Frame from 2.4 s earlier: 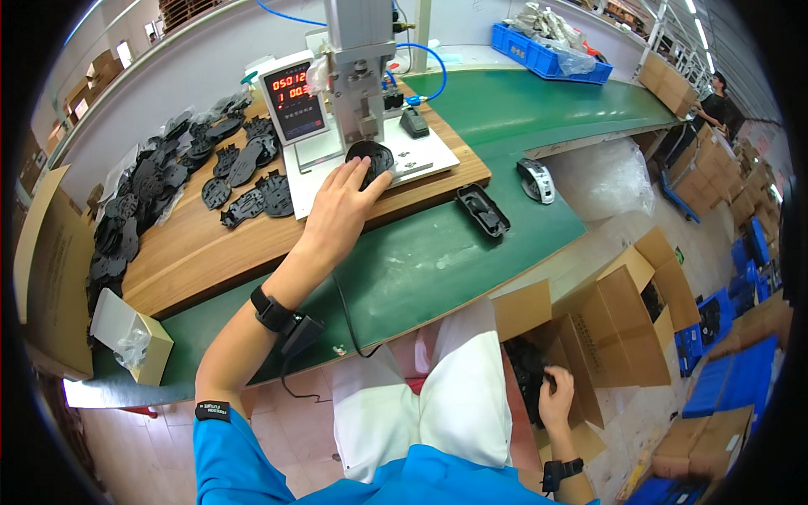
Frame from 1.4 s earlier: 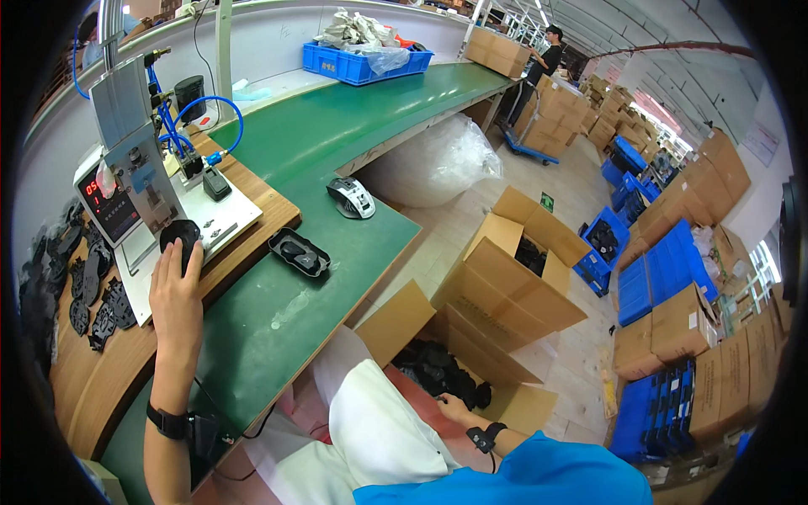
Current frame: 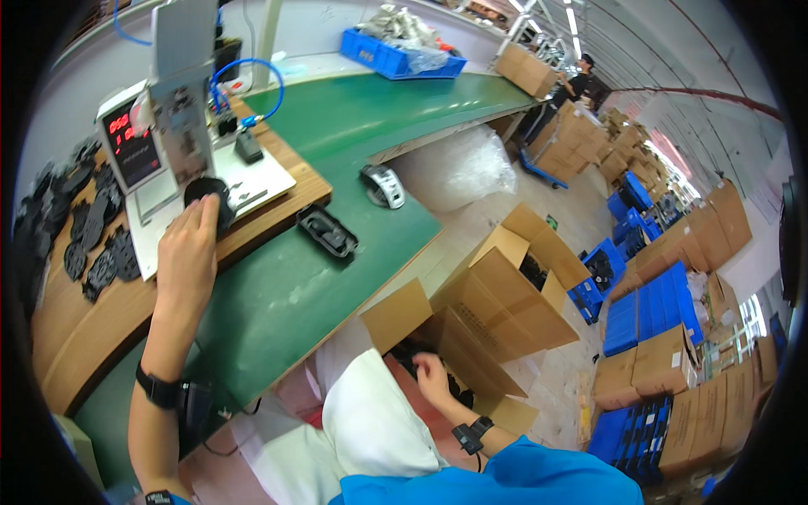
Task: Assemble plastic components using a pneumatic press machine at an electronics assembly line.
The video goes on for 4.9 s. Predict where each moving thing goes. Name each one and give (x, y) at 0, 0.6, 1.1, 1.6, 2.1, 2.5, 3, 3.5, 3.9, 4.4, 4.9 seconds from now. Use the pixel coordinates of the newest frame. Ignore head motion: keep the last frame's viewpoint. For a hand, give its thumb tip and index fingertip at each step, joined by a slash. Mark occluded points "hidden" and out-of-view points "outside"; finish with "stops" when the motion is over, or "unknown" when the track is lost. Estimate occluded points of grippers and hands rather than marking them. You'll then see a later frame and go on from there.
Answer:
black plastic mouse base: (208, 202) (211, 189) (229, 195) (223, 197) (220, 200) (218, 199) (219, 200) (251, 192) (343, 263) (422, 339) (446, 361)
black plastic mouse base: (95, 221) (95, 221) (95, 221) (110, 205) (84, 164) (68, 155) (89, 153) (166, 195) (250, 234) (233, 203) (217, 194)
left hand: (206, 233)/(215, 195) (225, 224)/(224, 202) (129, 180)/(127, 153) (106, 223)/(91, 205) (79, 181)/(71, 173) (73, 150)/(58, 136) (86, 146)/(77, 121) (189, 264)/(206, 225) (263, 278)/(276, 248) (238, 238)/(255, 209) (226, 227)/(237, 195)
right hand: (424, 369)/(419, 362) (252, 230)/(235, 200) (255, 219)/(245, 200) (250, 218)/(239, 203) (248, 217)/(238, 204) (249, 218)/(236, 203) (248, 219)/(238, 204) (271, 199)/(254, 181) (371, 274)/(358, 260) (436, 347)/(435, 338) (445, 366)/(445, 358)

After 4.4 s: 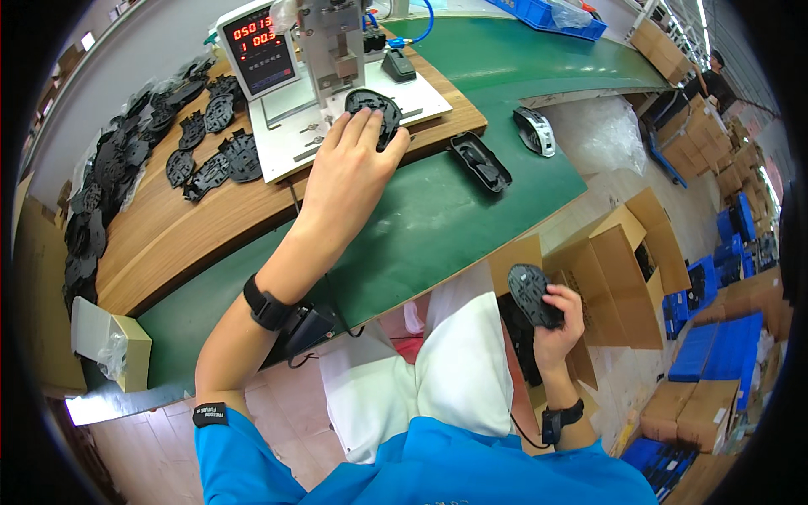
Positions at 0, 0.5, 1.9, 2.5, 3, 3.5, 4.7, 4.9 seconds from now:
black plastic mouse base: (534, 295) (538, 324) hidden hidden hidden hidden hidden hidden
black plastic mouse base: (374, 116) (355, 105) (341, 104) (351, 119) (355, 112) (354, 112) (536, 328) (527, 327)
black plastic mouse base: (241, 155) (241, 155) (241, 155) (241, 155) (217, 151) (234, 91) (356, 103) (355, 107)
left hand: (371, 154)/(394, 127) (358, 142)/(375, 111) (358, 143)/(362, 118) (223, 120)/(225, 106) (210, 109)/(211, 101) (229, 90)/(228, 61) (360, 146)/(376, 109) (364, 139)/(379, 110)
right hand: (543, 307)/(547, 296) (534, 329)/(538, 321) (397, 153)/(383, 86) (381, 144)/(356, 112) (386, 138)/(362, 105) (384, 137)/(362, 106) (536, 336)/(537, 322) (527, 332)/(530, 319)

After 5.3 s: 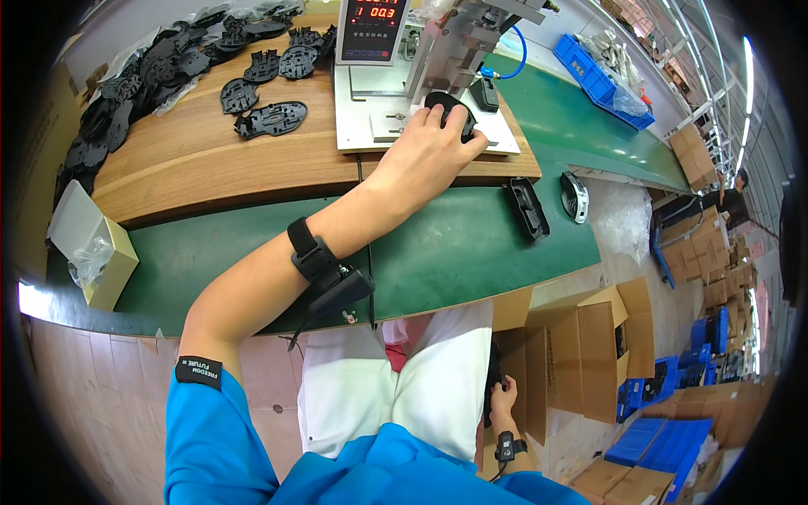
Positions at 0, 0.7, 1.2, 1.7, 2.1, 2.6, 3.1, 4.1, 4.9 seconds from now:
black plastic mouse base: (449, 115) (451, 117) (434, 109) (451, 111) (461, 125) (452, 123) (459, 123) (497, 380) hidden
black plastic mouse base: (239, 96) (239, 96) (239, 96) (239, 96) (239, 96) (249, 100) (295, 99) (447, 118) (448, 112)
left hand: (447, 150)/(470, 133) (437, 151)/(467, 130) (434, 158)/(457, 136) (449, 157)/(465, 113) (350, 42)/(355, 27) (248, 105)/(244, 94) (347, 33)/(337, 23) (431, 155)/(466, 136) (437, 145)/(464, 121)
right hand: (495, 383)/(501, 376) (476, 378)/(473, 376) (561, 310)/(560, 295) (459, 156)/(468, 107) (476, 153)/(465, 121) (469, 157)/(457, 128) (474, 148)/(462, 124) (500, 381)/(501, 375) (486, 309)/(490, 281)

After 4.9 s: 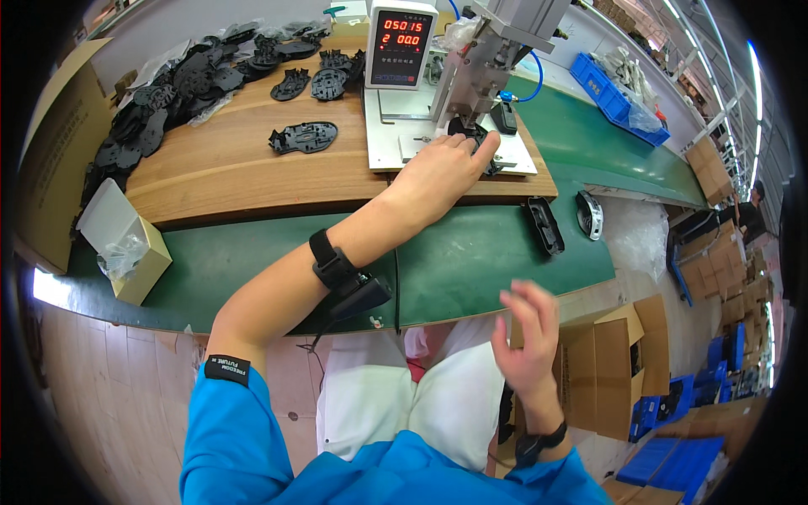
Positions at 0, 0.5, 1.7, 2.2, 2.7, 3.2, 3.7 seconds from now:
black plastic mouse base: (470, 136) (465, 131) (470, 145) (477, 145) (511, 366) (512, 391) (499, 397)
black plastic mouse base: (304, 136) (304, 136) (317, 114) (378, 117) (502, 139) (490, 136) (489, 137)
left hand: (460, 167)/(484, 144) (470, 173)/(488, 134) (308, 151)/(303, 135) (384, 90)/(384, 68) (459, 172)/(490, 154) (452, 179)/(477, 155) (471, 176)/(477, 151)
right hand: (502, 320)/(506, 293) (480, 172)/(476, 139) (482, 174)/(476, 140) (482, 174)/(474, 143) (509, 383)/(516, 371) (514, 398)/(519, 390) (494, 402)/(499, 396)

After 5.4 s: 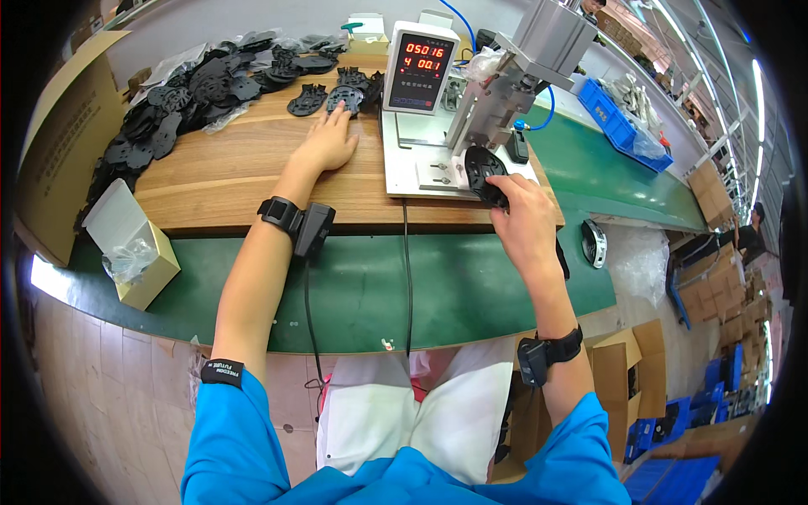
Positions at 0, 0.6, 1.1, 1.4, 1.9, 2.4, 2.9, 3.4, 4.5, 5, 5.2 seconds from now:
black plastic mouse base: (487, 175) (490, 171) (527, 187) (557, 309) (548, 361) (552, 360) (523, 402) hidden hidden hidden hidden
black plastic mouse base: (345, 100) (345, 86) (472, 122) (490, 161) (487, 180) (492, 180) (495, 182) (491, 165) (478, 160) (488, 159) (500, 181)
left hand: (349, 135)/(346, 109) (358, 93)/(347, 95) (447, 132)/(473, 116) (488, 196)/(510, 185) (481, 217)/(506, 199) (485, 216)/(511, 197) (486, 219)/(506, 200) (485, 200)/(507, 185) (476, 194)/(499, 173) (483, 197)/(507, 164) (477, 173)/(501, 135)
right hand: (498, 208)/(493, 181) (505, 203)/(496, 178) (531, 205)/(536, 187) (553, 322)/(562, 312) (546, 374)/(554, 368) (548, 373)/(557, 365) (518, 403)/(522, 399) (502, 415)/(504, 415) (527, 381)/(523, 376) (510, 220)/(517, 175) (505, 200)/(502, 168)

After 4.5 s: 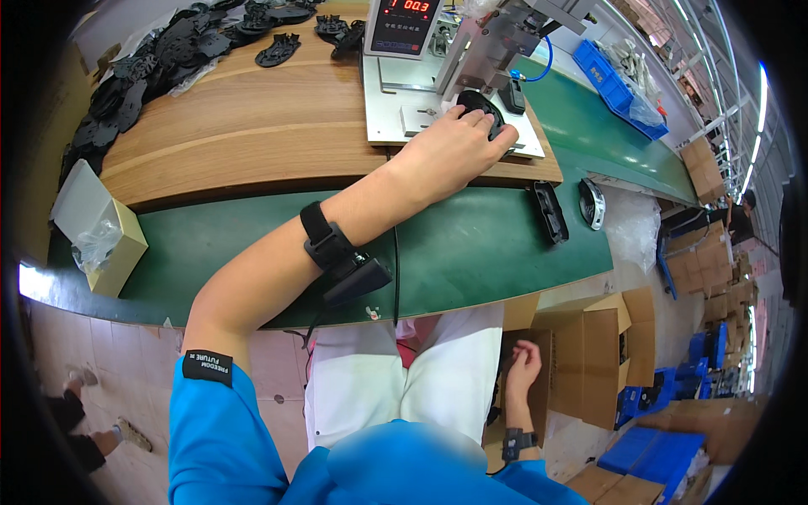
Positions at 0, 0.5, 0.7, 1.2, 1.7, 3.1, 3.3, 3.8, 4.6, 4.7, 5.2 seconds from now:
black plastic mouse base: (481, 114) (493, 114) (506, 138) (504, 128) (495, 126) stops
black plastic mouse base: (276, 50) (276, 50) (276, 50) (304, 51) (298, 63) (297, 66) (301, 61) stops
left hand: (478, 151)/(504, 130) (486, 154)/(514, 120) (480, 127)/(508, 88) (319, 74)/(308, 52) (315, 76)/(300, 52) (316, 83)/(311, 63) (319, 72)/(315, 49) (321, 78)/(317, 61) stops
right hand: (524, 353)/(519, 347) (516, 182)/(526, 132) (511, 159)/(508, 124) (513, 162)/(507, 130) (508, 155)/(502, 126) (504, 159)/(501, 131) (506, 158)/(503, 130) (505, 157)/(499, 126) (505, 153)/(492, 123) stops

